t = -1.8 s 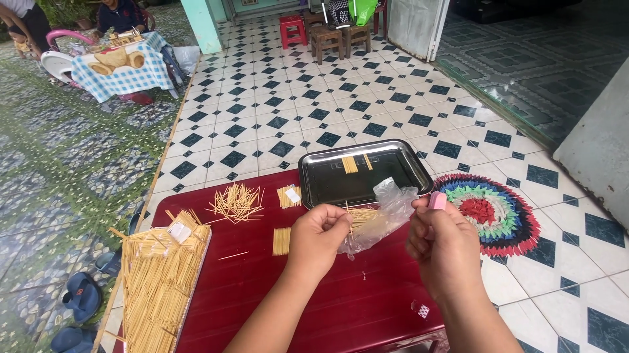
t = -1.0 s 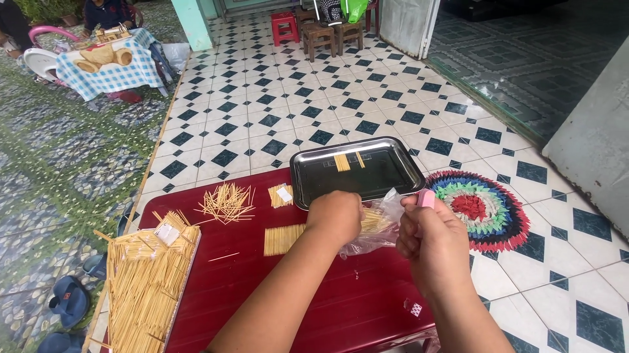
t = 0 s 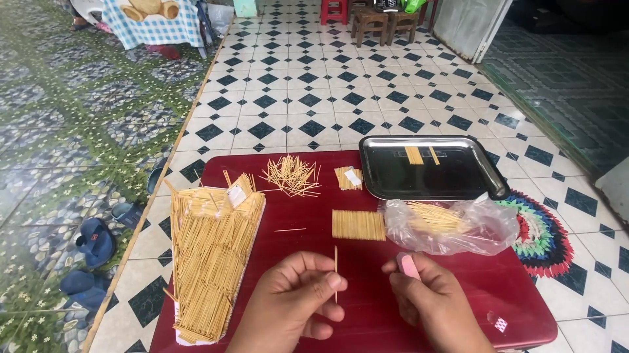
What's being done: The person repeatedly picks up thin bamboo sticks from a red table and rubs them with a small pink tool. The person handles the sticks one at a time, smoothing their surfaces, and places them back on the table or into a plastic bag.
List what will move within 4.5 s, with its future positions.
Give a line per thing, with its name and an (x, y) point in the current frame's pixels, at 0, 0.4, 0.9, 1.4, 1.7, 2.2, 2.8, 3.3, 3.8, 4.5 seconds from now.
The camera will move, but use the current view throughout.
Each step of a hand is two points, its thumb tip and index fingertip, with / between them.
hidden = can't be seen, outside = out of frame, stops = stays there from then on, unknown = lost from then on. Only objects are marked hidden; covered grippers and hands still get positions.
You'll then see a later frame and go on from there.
pink nail file: (408, 267) (399, 276) (402, 279) (400, 286) (401, 286) (398, 288) (397, 290) (396, 297) (385, 308) (384, 309)
thin bamboo stick: (336, 274) (322, 292) (353, 302) (368, 316) (368, 312) (371, 313) (370, 314) (359, 306) stops
left hand: (339, 279)/(338, 270) (320, 293)/(327, 288) (356, 300)/(357, 297) (371, 318)/(372, 303) (366, 312)/(372, 308) (374, 323)/(374, 325) (373, 326)/(372, 328) (363, 309)/(367, 313) stops
right hand: (395, 270)/(385, 274) (383, 283)/(374, 283) (386, 286)/(374, 282) (377, 295)/(369, 299) (376, 296)/(379, 309) (376, 295)/(379, 309) (374, 299)/(377, 310) (368, 323)/(362, 279) (357, 344)/(359, 280) (359, 346)/(358, 284)

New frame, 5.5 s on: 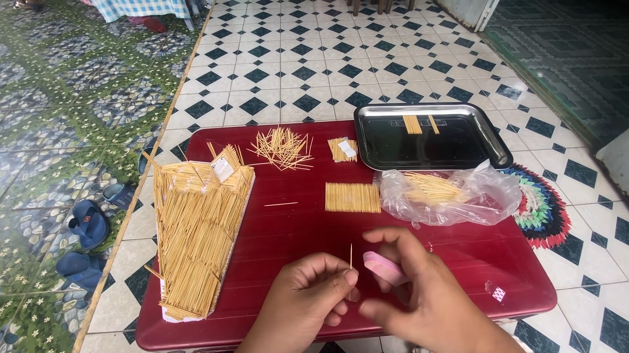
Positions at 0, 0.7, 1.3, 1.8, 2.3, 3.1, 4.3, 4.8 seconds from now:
pink nail file: (383, 268) (378, 243) (362, 262) (372, 262) (367, 257) (379, 246) (382, 244) (362, 264)
right hand: (360, 308)/(364, 244) (384, 251)/(381, 258) (367, 271)/(366, 277) (379, 275)/(382, 280) (367, 265)/(370, 274) (380, 254)/(383, 263) (381, 252)/(384, 260) (365, 270)/(366, 279)

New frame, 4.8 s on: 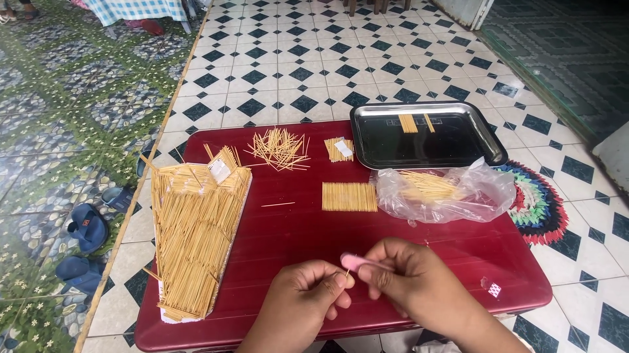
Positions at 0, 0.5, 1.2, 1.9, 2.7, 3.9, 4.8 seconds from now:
pink nail file: (358, 263) (369, 253) (365, 260) (360, 272) (359, 275) (365, 265) (365, 262)
right hand: (360, 269)/(361, 278) (371, 260)/(375, 271) (371, 266)/(365, 273) (365, 277)/(362, 282) (364, 280)/(366, 289) (368, 269)/(375, 283) (370, 270)/(374, 280)

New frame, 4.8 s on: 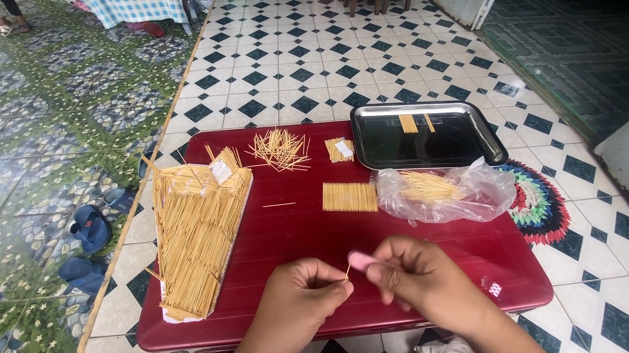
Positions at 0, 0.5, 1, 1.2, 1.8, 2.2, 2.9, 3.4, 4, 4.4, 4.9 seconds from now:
pink nail file: (365, 262) (369, 249) (397, 226) (400, 223) (477, 176) (565, 157) (565, 155) (557, 157) (419, 205) (382, 227) (383, 230)
thin bamboo stick: (346, 277) (344, 275) (300, 228) (288, 206) (282, 208) stops
thin bamboo stick: hidden hidden hidden hidden hidden hidden hidden (444, 171) (332, 250) (331, 263) (333, 263)
left hand: (353, 285)/(351, 289) (349, 286)/(347, 287) (294, 235)/(296, 236) (275, 210)/(281, 214) (307, 204)/(307, 199) (419, 204)/(435, 184) (420, 196)/(424, 186) (442, 179)/(440, 179) (325, 261)/(344, 261) (335, 268)/(342, 257) (338, 269)/(340, 257)
right hand: (370, 270)/(373, 280) (368, 257)/(377, 271) (393, 231)/(396, 242) (398, 228)/(402, 240) (479, 186)/(478, 204) (567, 166)/(558, 182) (568, 166)/(552, 178) (559, 167)/(546, 179) (422, 210)/(417, 231) (384, 234)/(386, 251) (387, 238)/(384, 249)

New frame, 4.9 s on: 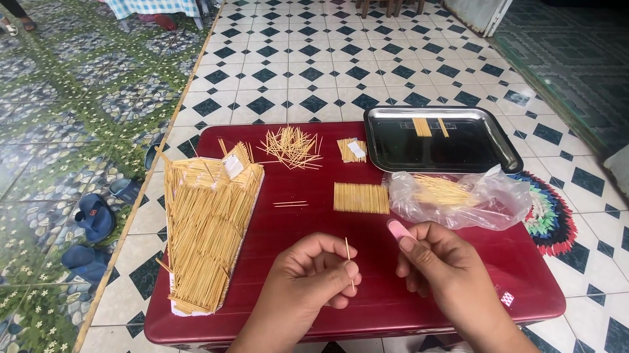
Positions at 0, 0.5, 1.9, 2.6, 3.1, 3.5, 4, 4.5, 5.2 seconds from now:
pink nail file: (400, 231) (398, 288) (389, 290) (375, 277) (392, 242) (391, 247) (382, 251) (375, 272) (375, 266)
thin bamboo stick: (350, 263) (361, 276) (365, 280) (365, 277) (363, 275) (363, 274) (363, 275) (364, 278) (361, 281)
left hand: (355, 269)/(357, 257) (367, 278)/(366, 286) (369, 278)/(369, 287) (366, 283)/(369, 290) (363, 282)/(368, 292) (363, 281)/(370, 294) (361, 280)/(370, 291) (364, 285)/(367, 290) (357, 289)/(364, 295)
right hand: (404, 240)/(400, 251) (364, 324)/(369, 243) (358, 327)/(362, 250) (382, 285)/(373, 288) (391, 249)/(390, 258) (397, 255)/(391, 263) (379, 261)/(379, 267) (382, 279)/(377, 284) (371, 269)/(371, 281)

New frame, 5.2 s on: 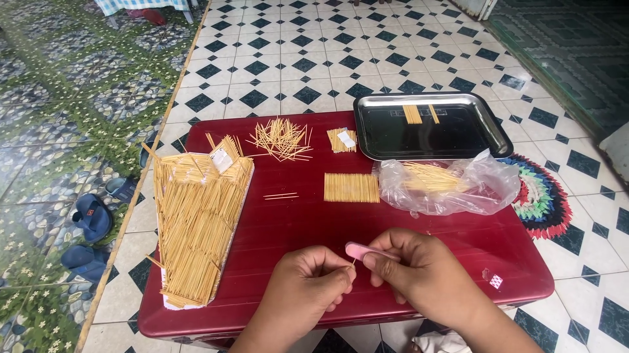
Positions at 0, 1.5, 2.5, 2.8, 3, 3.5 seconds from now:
pink nail file: (364, 253) (364, 260) (362, 261) (363, 265) (381, 239) (376, 236)
left hand: (347, 276)/(353, 281) (356, 266)/(356, 274) (357, 265)/(360, 279) (357, 265)/(359, 281) (351, 265)/(362, 279) (348, 265)/(359, 279)
right hand: (360, 256)/(361, 268) (370, 263)/(364, 273) (367, 265)/(367, 276) (370, 268)/(370, 277) (380, 244)/(383, 257) (372, 243)/(378, 258)

